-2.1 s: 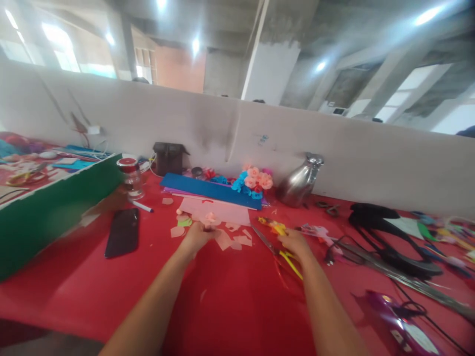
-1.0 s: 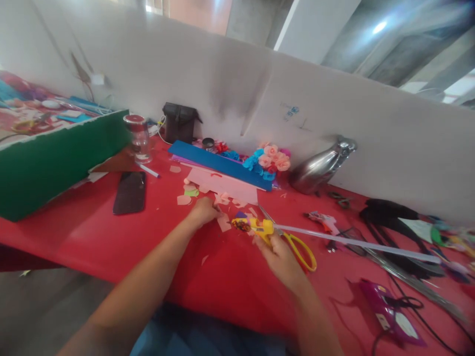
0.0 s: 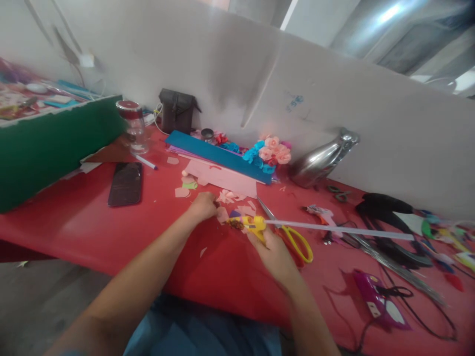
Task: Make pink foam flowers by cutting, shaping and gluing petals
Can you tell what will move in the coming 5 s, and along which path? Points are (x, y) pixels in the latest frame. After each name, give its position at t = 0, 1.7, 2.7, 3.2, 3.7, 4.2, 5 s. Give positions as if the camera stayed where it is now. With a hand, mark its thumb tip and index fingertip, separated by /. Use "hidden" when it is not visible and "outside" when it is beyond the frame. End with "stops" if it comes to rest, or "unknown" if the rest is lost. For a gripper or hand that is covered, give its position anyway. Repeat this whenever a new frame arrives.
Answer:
yellow hot glue gun: (254, 224) (276, 201) (298, 209) stops
pink foam flower: (226, 197) (229, 183) (276, 183) (264, 183) (268, 187) (267, 186) (287, 189)
pink foam petal: (223, 215) hidden hidden (256, 190) (255, 188) (251, 187) (251, 186)
left hand: (217, 215)/(217, 210) (227, 195)/(219, 200) (236, 191)/(233, 196) (236, 192)/(235, 193) (237, 195)/(237, 192) (239, 195)/(237, 192) (242, 198)/(238, 195)
right hand: (249, 232)/(247, 225) (273, 197)/(273, 199) (270, 186)/(265, 197) (266, 185)/(260, 195) (264, 186)/(258, 198) (260, 186)/(250, 194) (251, 189)/(240, 196)

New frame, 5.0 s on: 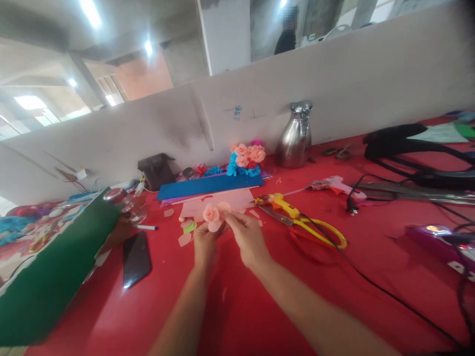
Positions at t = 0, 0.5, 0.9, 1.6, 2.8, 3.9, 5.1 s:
right hand: (225, 212)/(221, 222) (222, 213)/(224, 228) (221, 217)/(221, 227) (220, 221)/(222, 225) (220, 223)/(220, 225) (219, 221)/(220, 224) (225, 223)/(224, 224)

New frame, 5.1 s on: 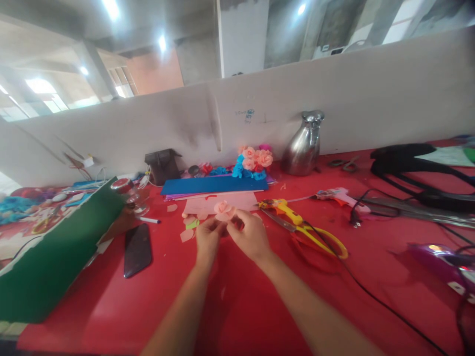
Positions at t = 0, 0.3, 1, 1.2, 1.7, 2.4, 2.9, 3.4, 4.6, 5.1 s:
right hand: (230, 223)/(230, 223) (232, 221)/(228, 221) (234, 215)/(236, 220) (234, 215)/(231, 216) (230, 216)/(227, 220) (229, 212)/(235, 220) (234, 213)/(229, 221) (242, 206)/(238, 213) (228, 215)/(229, 218) (225, 217)/(225, 222)

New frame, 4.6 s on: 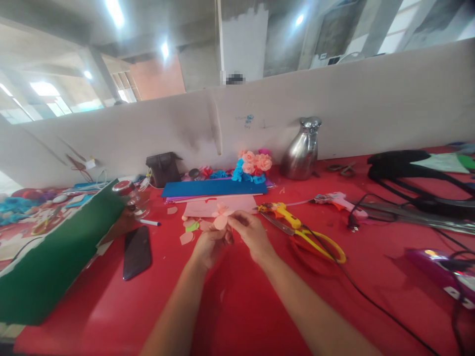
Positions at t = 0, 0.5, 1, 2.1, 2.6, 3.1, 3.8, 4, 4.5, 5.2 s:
pink foam flower: (222, 217) (220, 214) (221, 210) (223, 209) (234, 203) (222, 213) (219, 216) (222, 219) (228, 223) (239, 238)
pink foam petal: hidden hidden hidden hidden (211, 229) (213, 218) (211, 219) (212, 218) (220, 217) hidden
left hand: (229, 229)/(228, 229) (227, 226)/(226, 229) (225, 224)/(226, 233) (217, 220)/(216, 222) (216, 231)/(214, 234) (222, 221)/(224, 219) (222, 223)/(222, 220) (222, 225)/(224, 219) (225, 227)/(232, 228) (236, 237)/(242, 244)
right hand: (228, 218)/(228, 221) (225, 220)/(225, 225) (224, 220)/(223, 229) (226, 218)/(226, 219) (232, 213)/(233, 214) (224, 220)/(224, 220) (223, 223)/(221, 222) (224, 224)/(221, 224) (242, 213)/(237, 211) (243, 226)/(241, 231)

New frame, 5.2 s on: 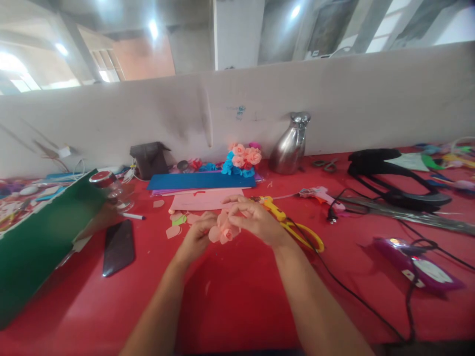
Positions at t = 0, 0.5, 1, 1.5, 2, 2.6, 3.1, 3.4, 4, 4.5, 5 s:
pink foam flower: (226, 230) (224, 232) (226, 235) (223, 226) (223, 230) (220, 228) (220, 227) (218, 226) (217, 223) (215, 217) (211, 213)
left hand: (223, 229)/(228, 237) (223, 232)/(226, 239) (225, 233)/(230, 239) (219, 225)/(226, 226) (219, 226)/(228, 230) (218, 226)/(226, 227) (218, 226)/(226, 226) (218, 227)/(225, 228) (217, 225)/(222, 224) (213, 220)/(218, 214) (211, 218)/(215, 210)
right hand: (230, 219)/(228, 224) (225, 221)/(224, 227) (221, 224)/(225, 228) (235, 203)/(235, 207) (226, 214)/(221, 221) (224, 212)/(229, 222) (225, 211)/(228, 219) (224, 216)/(224, 219) (227, 203)/(227, 213) (223, 202)/(221, 220) (220, 207)/(223, 218)

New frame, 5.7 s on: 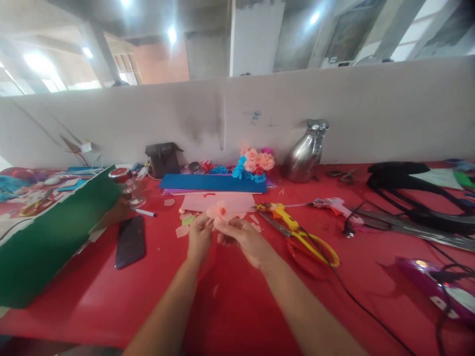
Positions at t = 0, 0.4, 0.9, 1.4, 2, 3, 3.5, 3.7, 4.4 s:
pink foam flower: (220, 213) (222, 216) (231, 224) (231, 221) (212, 206) (173, 197) (197, 208) (200, 208) (203, 213)
pink foam petal: hidden hidden hidden hidden (224, 228) (224, 228) (224, 228) (214, 231) (218, 227)
left hand: (222, 219)/(226, 221) (222, 221)/(225, 217) (229, 225)/(233, 219) (228, 224)/(233, 216) (220, 213)/(220, 214) (184, 200)/(184, 205) (210, 213)/(206, 212) (211, 215)/(208, 214) (217, 219)/(210, 222)
right hand: (218, 223)/(215, 233) (222, 230)/(218, 228) (230, 224)/(223, 218) (235, 224)/(228, 227) (241, 217)/(232, 212) (227, 219)/(228, 222) (222, 228)/(225, 227) (219, 231)/(220, 233) (229, 223)/(227, 215)

